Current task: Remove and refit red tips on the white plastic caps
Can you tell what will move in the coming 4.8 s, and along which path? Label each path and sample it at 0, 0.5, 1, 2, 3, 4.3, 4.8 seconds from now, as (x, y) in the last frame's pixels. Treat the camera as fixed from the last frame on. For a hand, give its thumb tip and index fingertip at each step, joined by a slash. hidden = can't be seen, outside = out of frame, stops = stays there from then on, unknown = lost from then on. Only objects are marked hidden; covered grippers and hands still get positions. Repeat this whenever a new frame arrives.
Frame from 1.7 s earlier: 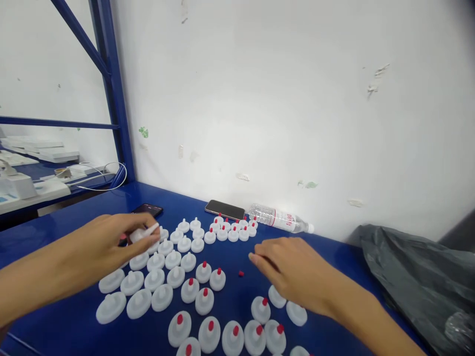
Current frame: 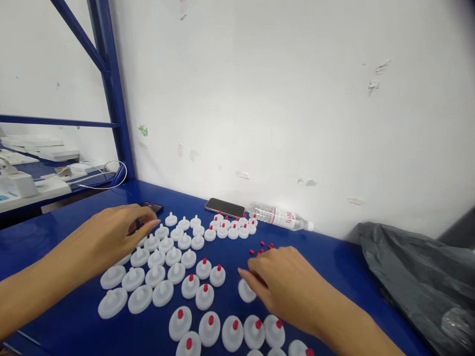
white plastic cap: (247, 290) (216, 293) (163, 285) (199, 218) hidden (203, 220) (203, 220)
white plastic cap: (203, 268) (203, 268) (203, 268) (203, 268) (219, 234) (212, 286) (141, 208)
left hand: (159, 222)/(156, 226) (236, 306)/(216, 304) (177, 281)/(165, 299) (216, 217)/(213, 219) (225, 222)/(218, 232) (220, 300)/(220, 305) (161, 202)/(155, 213)
right hand: (246, 270)/(265, 291) (226, 276)/(234, 305) (260, 243)/(283, 282) (265, 275)/(281, 298) (226, 254)/(231, 234) (217, 273)/(218, 294) (243, 254)/(246, 266)

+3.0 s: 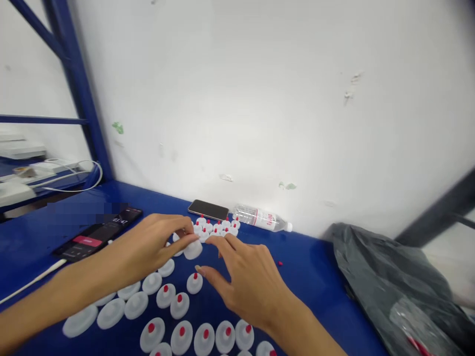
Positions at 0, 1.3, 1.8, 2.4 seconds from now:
white plastic cap: (193, 248) (182, 304) (110, 221) (136, 234)
left hand: (199, 236)/(193, 244) (190, 317)/(190, 320) (132, 214)/(128, 224) (142, 228)/(138, 223)
right hand: (198, 269)/(206, 246) (183, 297)/(186, 312) (219, 263)/(222, 274) (199, 276)/(192, 262)

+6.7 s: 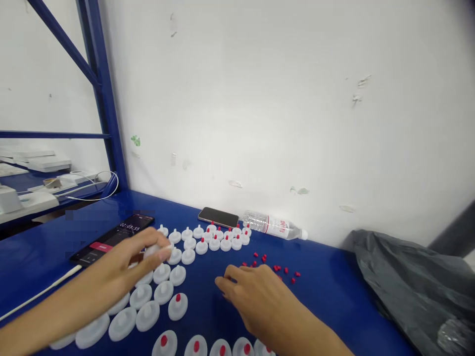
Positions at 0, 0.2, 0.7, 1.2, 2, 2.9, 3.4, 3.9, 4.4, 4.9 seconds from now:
white plastic cap: (152, 255) (172, 230) (178, 237) (181, 240) (183, 245) stops
white plastic cap: (177, 306) (177, 306) (177, 306) (177, 306) (179, 306) (202, 280) (195, 320) (150, 310) (180, 210) (186, 223)
left hand: (173, 254)/(168, 264) (186, 220)/(182, 231) (189, 233)/(183, 232) (190, 238)/(185, 235) (185, 291)/(178, 289) (210, 288)/(220, 263) (190, 317)/(196, 323) (160, 272)/(158, 308) (188, 208)/(182, 209) (192, 218)/(187, 216)
right hand: (236, 297)/(222, 291) (235, 290)/(229, 283) (237, 287)/(234, 288) (236, 288)/(233, 289) (233, 279)/(235, 285) (232, 298)/(209, 267) (208, 314)/(216, 324) (243, 258)/(249, 280) (237, 281)/(237, 281) (240, 278)/(239, 283)

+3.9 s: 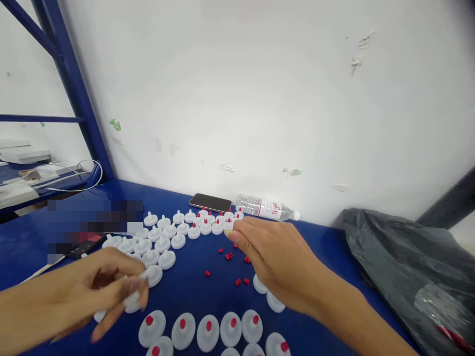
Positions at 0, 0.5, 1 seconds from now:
white plastic cap: (134, 295) (167, 197) (175, 210)
left hand: (141, 258)/(144, 292) (176, 194)/(170, 196) (181, 204)/(176, 203)
right hand: (227, 240)/(235, 261) (225, 263)/(226, 262) (228, 259)/(228, 264)

